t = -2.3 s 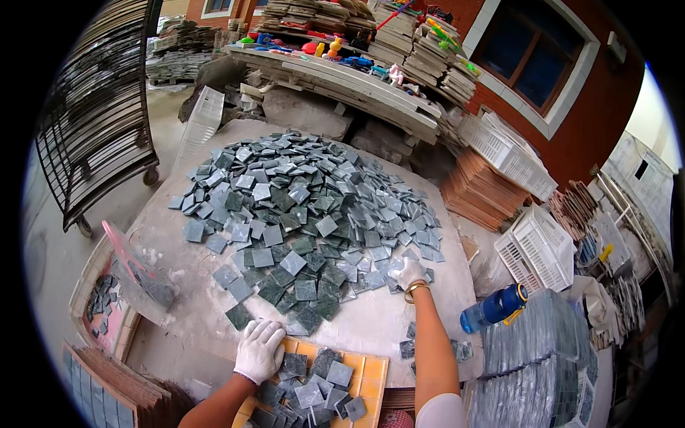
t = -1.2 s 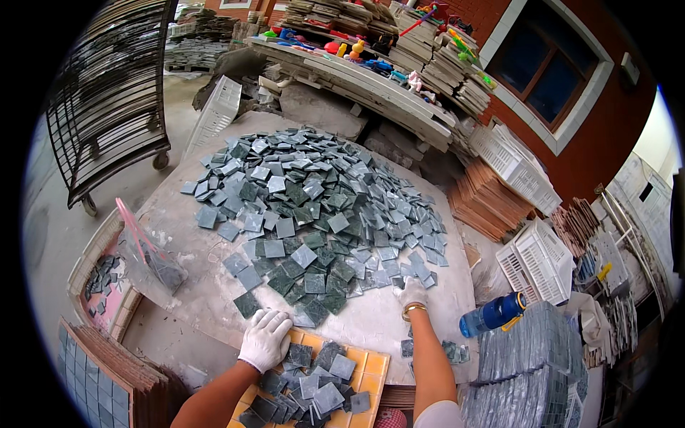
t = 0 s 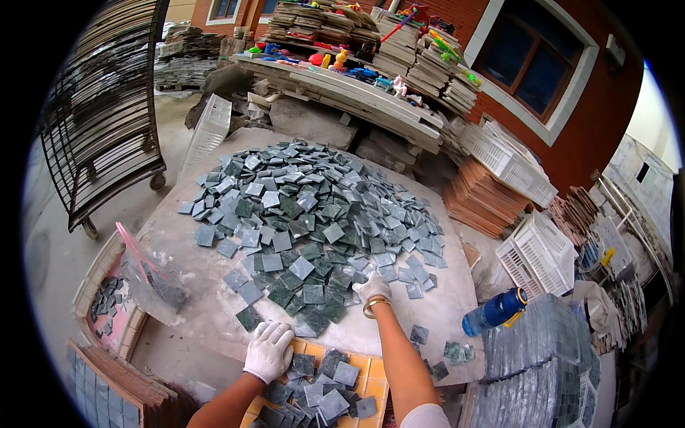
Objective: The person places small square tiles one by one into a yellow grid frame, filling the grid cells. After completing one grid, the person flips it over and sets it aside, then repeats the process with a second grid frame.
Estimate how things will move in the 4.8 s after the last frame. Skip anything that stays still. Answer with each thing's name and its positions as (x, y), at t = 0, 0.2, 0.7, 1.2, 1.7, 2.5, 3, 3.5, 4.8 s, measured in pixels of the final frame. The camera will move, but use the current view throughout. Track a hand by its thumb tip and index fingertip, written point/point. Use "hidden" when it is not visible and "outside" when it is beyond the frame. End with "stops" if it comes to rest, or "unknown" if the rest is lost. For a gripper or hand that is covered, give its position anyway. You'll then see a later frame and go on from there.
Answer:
handful of green stone tiles: (361, 280) (360, 281) (356, 269) (363, 313) (315, 405) hidden hidden hidden hidden
square green stone tile: hidden hidden hidden hidden hidden hidden (269, 414) (264, 411) (256, 420)
left hand: (290, 347)/(291, 334) (291, 346)/(292, 334) (292, 346)/(293, 335) (294, 346)/(295, 334) (297, 376)/(297, 356) (285, 410)/(269, 376) (312, 386)/(321, 369) (264, 421)/(257, 401) outside/(252, 410)
right hand: (352, 288)/(373, 278) (353, 284)/(371, 272) (346, 273)/(368, 265) (362, 309)/(363, 299) (300, 427)/(301, 400) (344, 415)/(366, 394) (324, 386)/(328, 369) outside/(373, 426) outside/(372, 423)

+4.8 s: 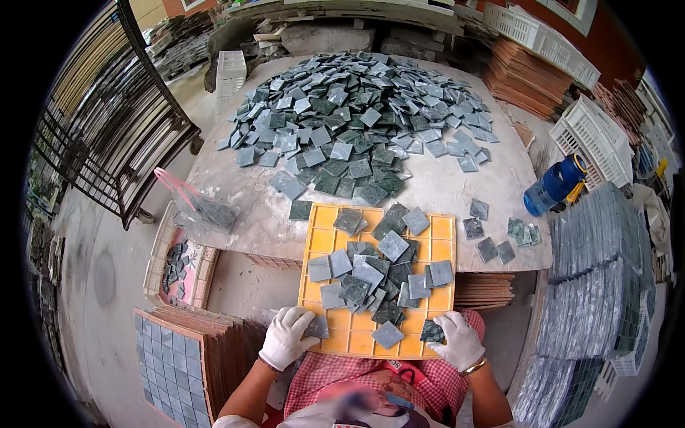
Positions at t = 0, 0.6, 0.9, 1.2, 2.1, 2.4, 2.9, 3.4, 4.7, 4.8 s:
square green stone tile: (432, 332) (438, 339) (434, 344) (436, 346) (433, 346) (438, 343) stops
square green stone tile: (387, 335) (387, 335) (387, 335) (387, 335) (387, 335) (385, 327) (406, 342) (409, 343) (386, 344) (385, 344)
left hand: (314, 343)/(311, 316) (304, 352)/(308, 328) (304, 350)/(306, 329) (305, 344)/(304, 330) (308, 350)/(310, 326) (310, 350)/(313, 325) (322, 345)/(320, 329) (372, 340)/(379, 326) (329, 359)/(333, 335) (331, 358)/(335, 334)
right hand: (429, 347)/(438, 320) (435, 354)/(440, 329) (431, 357)/(436, 334) (432, 358)/(439, 335) (411, 356)/(420, 334) (387, 349)/(400, 321) (405, 366)/(414, 342) (404, 352)/(407, 329) (389, 361)/(393, 342) (389, 359)/(393, 340)

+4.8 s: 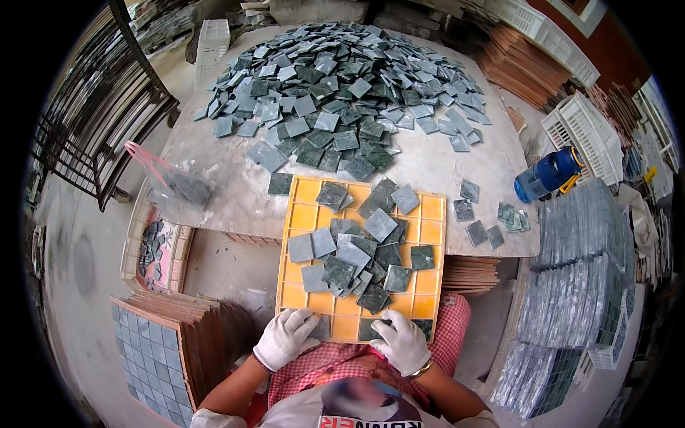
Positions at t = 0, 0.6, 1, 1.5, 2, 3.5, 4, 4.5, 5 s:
square green stone tile: hidden hidden hidden (358, 256) (359, 322) (346, 328) stops
square green stone tile: (315, 278) (315, 278) (315, 278) (315, 278) (314, 283) (295, 294) (296, 297) hidden hidden
square green stone tile: hidden hidden hidden hidden hidden (325, 268) (324, 301) stops
left hand: (312, 344)/(317, 319) (313, 331)/(317, 314) (314, 339)/(316, 315) (318, 338)/(323, 316) (345, 293)/(342, 259) (291, 309)/(289, 281) (291, 311)/(292, 285) (322, 315)/(309, 274) (323, 306)/(327, 281)
right hand: (373, 345)/(377, 326) (370, 337)/(375, 321) (371, 318)/(383, 287) (356, 279)/(369, 247) (362, 325)/(367, 315) (328, 286)/(333, 249) (326, 313)/(333, 286) (329, 286)/(341, 257) (355, 298)/(356, 289)

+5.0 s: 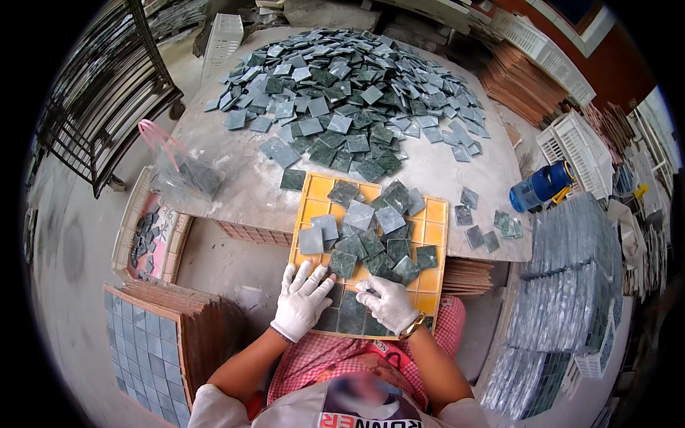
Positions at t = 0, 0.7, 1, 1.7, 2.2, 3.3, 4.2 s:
square green stone tile: hidden (382, 287) (384, 300) (378, 301) stops
left hand: (325, 303)/(331, 277) (347, 318)/(349, 287) (345, 314)/(350, 289) (350, 316)/(353, 290) (387, 324)/(372, 284) (371, 317)/(378, 290) (347, 326)/(344, 289)
right hand: (360, 294)/(360, 285) (376, 307)/(392, 276) (390, 320)/(392, 290) (375, 319)/(385, 289) (386, 317)/(394, 288) (398, 322)/(402, 316) (417, 309)/(434, 285)

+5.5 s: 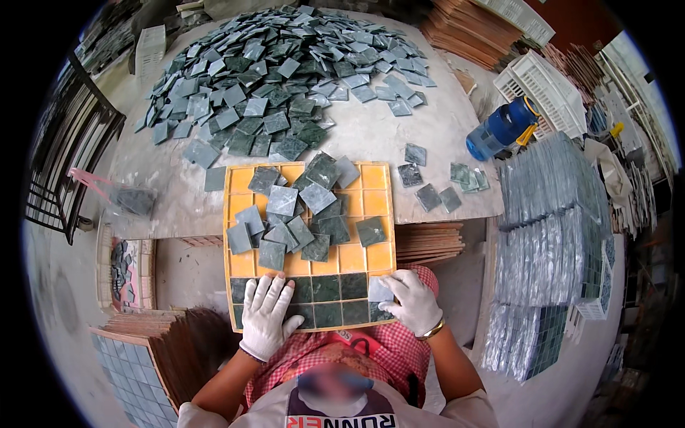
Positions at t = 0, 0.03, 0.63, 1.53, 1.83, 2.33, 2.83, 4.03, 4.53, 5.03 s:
pale green stone tile: (381, 289) (380, 289) (383, 284) (450, 198) hidden hidden hidden hidden hidden hidden
square green stone tile: (370, 231) (370, 231) (370, 231) (370, 231) (370, 233) (385, 245) (380, 281) (373, 272) stops
square green stone tile: hidden hidden hidden hidden hidden hidden hidden (384, 248) (376, 257) (349, 257)
left hand: (301, 318)/(289, 283) (301, 319)/(289, 283) (299, 316)/(289, 284) (297, 315)/(287, 285) (300, 316)/(290, 285) (303, 317)/(292, 285) (302, 318)/(292, 285) (319, 269)/(323, 233) (343, 278)/(344, 246) (294, 292)/(291, 271)
right hand: (384, 303)/(383, 281) (384, 301)/(383, 279) (388, 271)/(385, 267) (448, 210)/(449, 200) (375, 251)/(369, 219) (393, 255)/(393, 235) (392, 285)/(385, 266) (382, 264)/(381, 230) (380, 274)/(383, 250) (357, 272)/(351, 251)

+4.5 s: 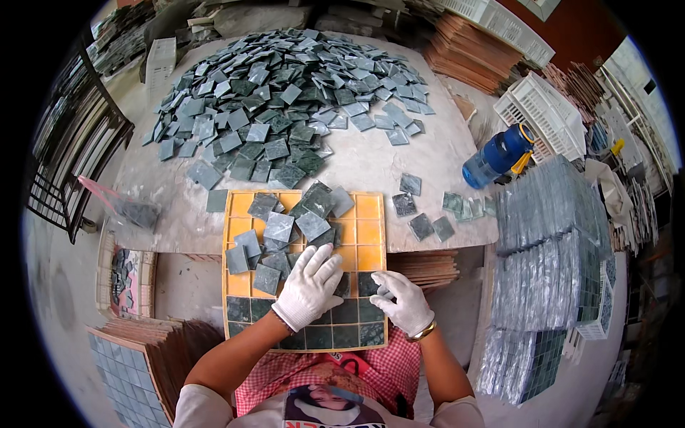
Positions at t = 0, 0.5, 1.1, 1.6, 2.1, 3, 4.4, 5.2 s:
square green stone tile: (369, 284) (343, 282) (349, 285) (331, 270) (326, 286) hidden hidden hidden
square green stone tile: hidden (303, 264) (303, 264) (286, 264) (287, 285) hidden hidden hidden
left hand: (336, 302)/(337, 271) (288, 313)/(285, 293) (304, 301)/(295, 265) (298, 281)/(297, 250) (294, 297)/(300, 269) (217, 290)/(208, 262) (240, 308)/(230, 277) (225, 294)/(220, 278)
right hand: (372, 300)/(375, 277) (350, 297)/(345, 276) (349, 297)/(346, 274) (329, 284)/(334, 252) (325, 301)/(323, 269) (266, 296)/(263, 265) (284, 302)/(287, 281) (254, 285)/(248, 274)

